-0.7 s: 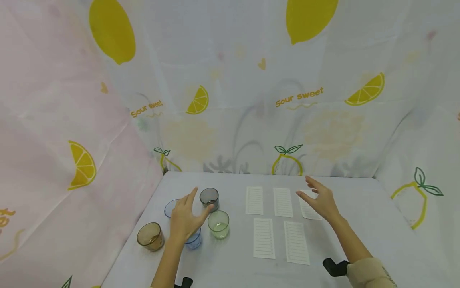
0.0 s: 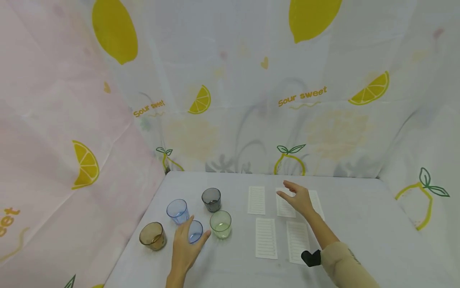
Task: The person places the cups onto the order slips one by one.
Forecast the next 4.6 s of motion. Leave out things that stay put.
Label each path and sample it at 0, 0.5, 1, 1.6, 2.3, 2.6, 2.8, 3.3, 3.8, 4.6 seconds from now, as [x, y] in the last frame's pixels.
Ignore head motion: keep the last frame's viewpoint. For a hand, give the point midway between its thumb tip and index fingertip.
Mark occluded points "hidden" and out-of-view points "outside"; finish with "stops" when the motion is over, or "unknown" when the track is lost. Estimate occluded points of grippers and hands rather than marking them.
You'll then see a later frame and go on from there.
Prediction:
left hand: [197, 225] [193, 232] [181, 241] [183, 242] [186, 238] [186, 238] [185, 238] [185, 237] [186, 236] [185, 230]
right hand: [277, 188] [267, 191] [259, 199] [255, 202] [255, 207] stops

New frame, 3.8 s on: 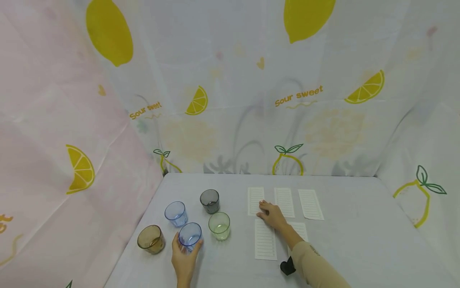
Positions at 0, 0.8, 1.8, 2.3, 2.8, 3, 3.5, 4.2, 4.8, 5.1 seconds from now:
blue glass cup: [190, 237] [189, 230] [201, 199] [219, 184] [234, 175] [238, 174] [244, 177] [252, 183] [257, 188] [258, 189]
left hand: [184, 238] [183, 233] [195, 200] [213, 183] [228, 173] [232, 172] [238, 174] [247, 180] [252, 186] [253, 187]

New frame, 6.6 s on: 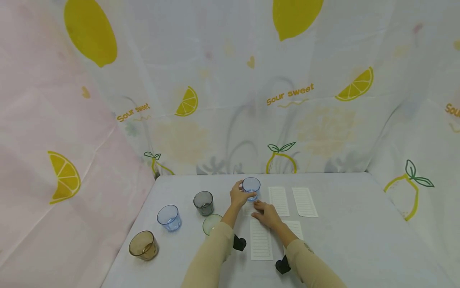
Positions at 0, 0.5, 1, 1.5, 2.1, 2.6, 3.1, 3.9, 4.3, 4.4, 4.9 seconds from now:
green glass cup: [211, 224] [211, 224] [211, 224] [211, 224] [211, 224] [211, 224] [211, 224] [211, 224] [213, 233] stops
left hand: [246, 187] [245, 188] [240, 186] [222, 194] [200, 212] [197, 222] [197, 227] [204, 228] [206, 227] stops
right hand: [249, 210] [249, 210] [249, 210] [252, 210] [274, 204] [280, 207] [280, 210] [278, 212] stops

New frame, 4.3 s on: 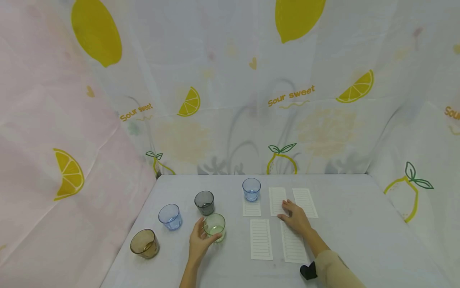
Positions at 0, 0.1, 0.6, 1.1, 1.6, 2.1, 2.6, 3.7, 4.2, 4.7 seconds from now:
green glass cup: [215, 228] [215, 228] [215, 228] [215, 227] [216, 225] [217, 219] [222, 212] [240, 192] [246, 185] [252, 178]
left hand: [207, 226] [208, 226] [208, 226] [209, 227] [210, 224] [211, 219] [217, 212] [233, 192] [240, 184] [246, 176]

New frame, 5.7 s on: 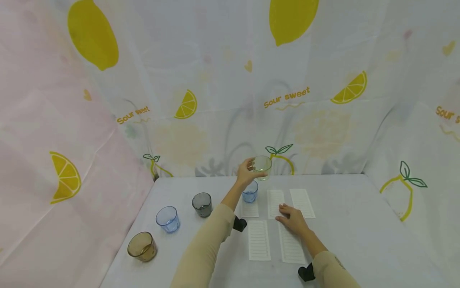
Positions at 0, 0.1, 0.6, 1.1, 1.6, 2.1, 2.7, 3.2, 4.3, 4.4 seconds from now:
green glass cup: [262, 168] [264, 168] [271, 177] [274, 183] [276, 190] stops
left hand: [257, 166] [258, 167] [266, 175] [269, 182] [272, 187] [275, 190] [273, 189] [270, 191] [257, 204] [252, 205]

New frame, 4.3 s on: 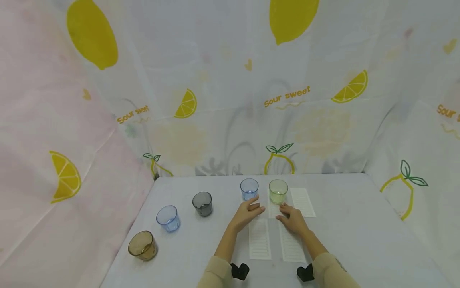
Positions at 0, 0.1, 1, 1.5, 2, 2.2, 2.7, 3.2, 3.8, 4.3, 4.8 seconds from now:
white paper order slip: [303, 202] [303, 202] [301, 200] [302, 202] [305, 205] [306, 208] [306, 208] [307, 210] stops
left hand: [257, 203] [253, 204] [200, 214] [171, 222] [155, 233] [148, 236] [125, 244] [129, 249] [133, 248] [134, 249] [136, 246]
right hand: [275, 213] [275, 213] [301, 209] [306, 213] [309, 218] [310, 221] [309, 217] [308, 220] [309, 224] stops

